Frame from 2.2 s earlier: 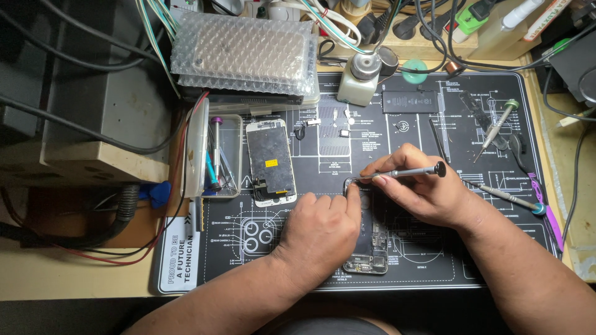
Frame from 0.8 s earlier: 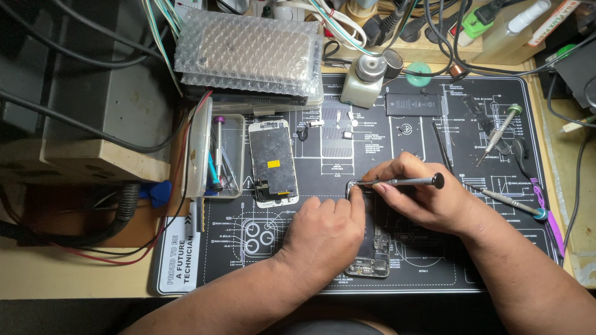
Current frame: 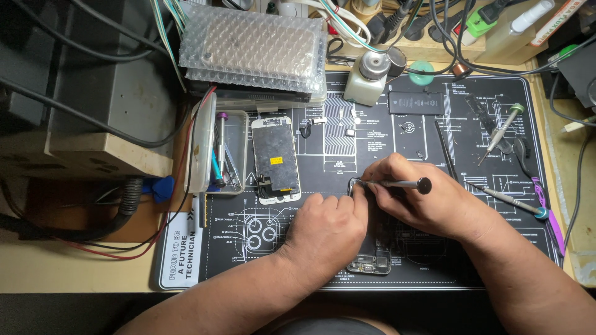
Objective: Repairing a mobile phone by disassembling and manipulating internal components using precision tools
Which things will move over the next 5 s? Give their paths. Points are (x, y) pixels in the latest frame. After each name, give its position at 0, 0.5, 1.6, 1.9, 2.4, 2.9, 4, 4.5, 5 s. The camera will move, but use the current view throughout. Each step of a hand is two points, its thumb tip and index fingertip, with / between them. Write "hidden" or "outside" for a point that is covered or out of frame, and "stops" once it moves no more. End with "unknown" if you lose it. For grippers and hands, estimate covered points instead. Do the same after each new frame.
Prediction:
silver precision screwdriver with black cap: (397, 184) (384, 181) (376, 177) stops
left hand: (348, 211)/(358, 186) (346, 214)/(352, 218) (353, 213)/(361, 187) (351, 214)/(361, 192) (349, 215)/(354, 216) (351, 211)/(360, 189) stops
right hand: (373, 192)/(372, 181) (366, 190)/(362, 176) (385, 180)/(386, 164) (387, 181)/(390, 155) (378, 181)/(390, 163) (381, 185)/(381, 166) (378, 182)/(383, 166) (381, 190)/(381, 167) (377, 181)/(385, 163)

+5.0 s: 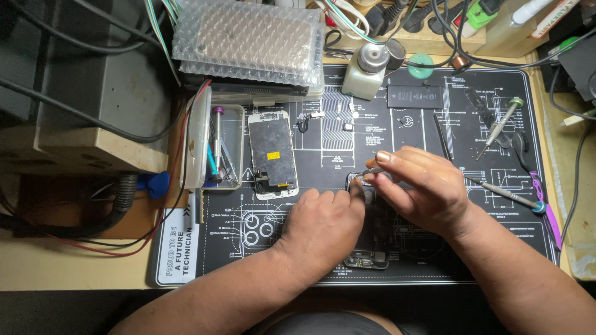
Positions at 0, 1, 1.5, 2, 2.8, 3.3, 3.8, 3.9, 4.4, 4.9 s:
opened phone chassis: (369, 221) (369, 222) (369, 223) (371, 223) (367, 224) (367, 224) (367, 224) (367, 224) (368, 224) (355, 227)
silver precision screwdriver with black cap: (372, 171) (374, 169) (372, 173) (474, 119) (457, 161) (468, 144) (457, 152) stops
left hand: (347, 206)/(357, 183) (347, 207)/(357, 186) (347, 205)/(354, 200) (361, 194)/(361, 166) (357, 181)/(352, 174) (340, 172)/(356, 147) (341, 176)/(363, 154) (341, 173)/(362, 151) (380, 238)/(385, 186) (372, 209)/(371, 197)
right hand: (375, 176)/(383, 157) (372, 174)/(384, 154) (374, 178)/(378, 162) (459, 123)/(522, 59) (448, 149)/(456, 140) (463, 141)/(463, 130) (442, 150)/(433, 139) (432, 158)/(423, 145) (424, 158)/(426, 154) (423, 162)/(424, 158)

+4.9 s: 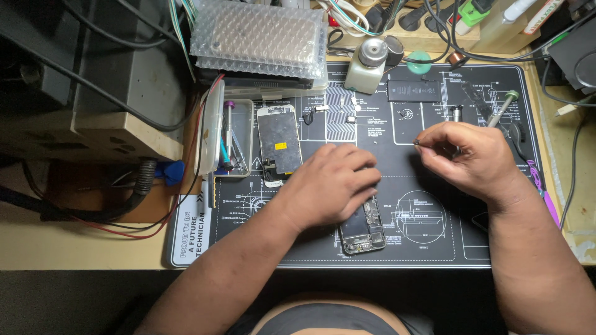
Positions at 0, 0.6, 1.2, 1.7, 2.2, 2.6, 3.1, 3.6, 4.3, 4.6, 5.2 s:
left hand: (374, 193)/(373, 182) (352, 175)/(359, 161) (346, 169)/(346, 169) (345, 241)/(341, 240) (349, 251)/(346, 253) (351, 254)/(350, 252) (352, 254)/(353, 251) (351, 252)/(350, 249) (345, 248)/(344, 256) (343, 248)/(346, 256) (341, 255)/(343, 247)
right hand: (423, 150)/(423, 146) (374, 260)/(350, 246) (391, 239)/(381, 229) (383, 246)/(370, 232) (379, 245)/(369, 230) (379, 245)/(368, 230) (374, 261)/(362, 249) (375, 259)/(365, 246) (372, 259)/(362, 249) stops

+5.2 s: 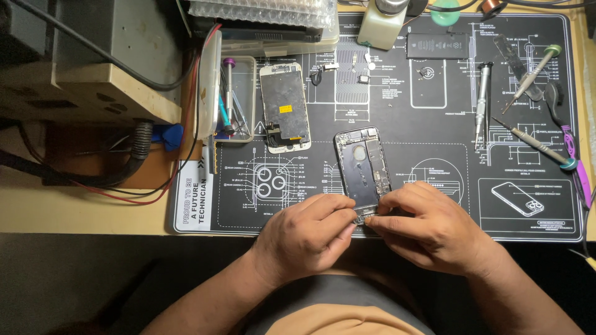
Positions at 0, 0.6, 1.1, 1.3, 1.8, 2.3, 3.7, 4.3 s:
opened phone chassis: (364, 175) (364, 174) (360, 170) (361, 161) (368, 143) (370, 126) (374, 115) (374, 115)
silver precision screwdriver with black cap: (481, 104) (481, 104) (481, 104) (481, 104) (481, 104) (481, 104) (454, 47) (457, 44)
left hand: (348, 224)/(351, 217) (352, 222)/(355, 220) (354, 221)/(354, 222) (368, 205)/(364, 209) (386, 181)/(390, 179) (389, 157)/(391, 161) (358, 106)/(359, 108) (359, 104)/(357, 103)
right hand: (383, 233)/(368, 222) (385, 233)/(372, 218) (392, 215)/(387, 211) (398, 194)/(395, 200) (469, 121)/(469, 112) (492, 89)/(502, 111) (427, 68)/(425, 60) (429, 65)/(429, 55)

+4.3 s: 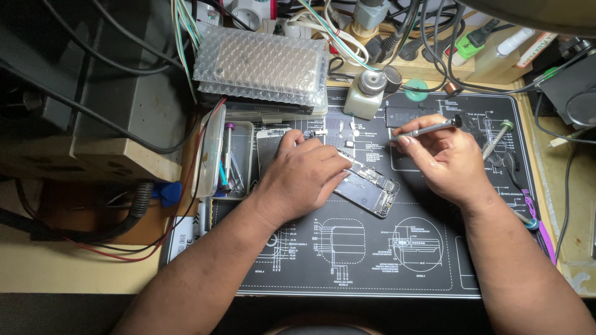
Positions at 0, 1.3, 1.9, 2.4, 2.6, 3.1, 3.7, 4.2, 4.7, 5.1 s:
silver precision screwdriver with black cap: (426, 129) (416, 158) (417, 160) (432, 163) (426, 163) (421, 164) (397, 161) stops
left hand: (346, 172)/(344, 170) (356, 165)/(351, 170) (357, 167)/(352, 169) (373, 193)/(365, 188) (379, 204)/(379, 194) (378, 204)/(381, 194) (377, 207)/(376, 196) (377, 205)/(382, 192) (377, 205)/(381, 192) (378, 204)/(375, 196)
right hand: (405, 139)/(404, 131) (396, 168)/(394, 159) (397, 171)/(396, 159) (415, 175)/(409, 166) (414, 174)/(405, 166) (411, 175)/(402, 166) (389, 179)/(423, 123) (397, 169)/(405, 141) (399, 173)/(411, 126) (406, 166)/(407, 135)

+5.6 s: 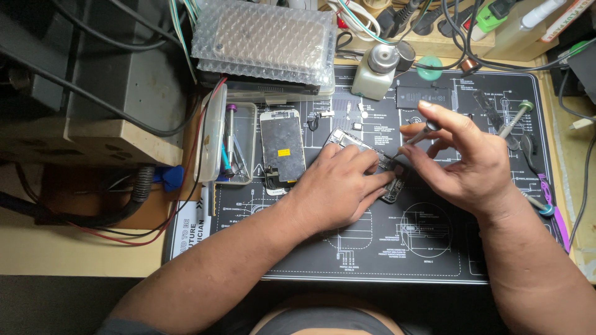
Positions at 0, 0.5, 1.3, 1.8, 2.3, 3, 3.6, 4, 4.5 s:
opened phone chassis: (365, 167) (365, 167) (366, 167) (389, 195) (387, 202) stops
silver precision screwdriver with black cap: (415, 139) (475, 116) (483, 114) (477, 116) (462, 133) (434, 143) (431, 144) (428, 145) (415, 160)
left hand: (384, 191)/(393, 176) (384, 191)/(388, 177) (341, 161)/(336, 131) (359, 180)/(378, 132) (374, 162)/(373, 143) (369, 156)/(370, 158) (368, 158)/(366, 163) (364, 159)/(363, 153) (347, 159)/(344, 163)
right hand: (406, 148)/(423, 106) (444, 116)/(463, 110) (460, 120)/(461, 117) (455, 126)/(455, 124) (431, 138)/(435, 130) (412, 148)/(412, 145) (408, 151)/(407, 149) (407, 151)/(405, 148) (381, 168)/(383, 167)

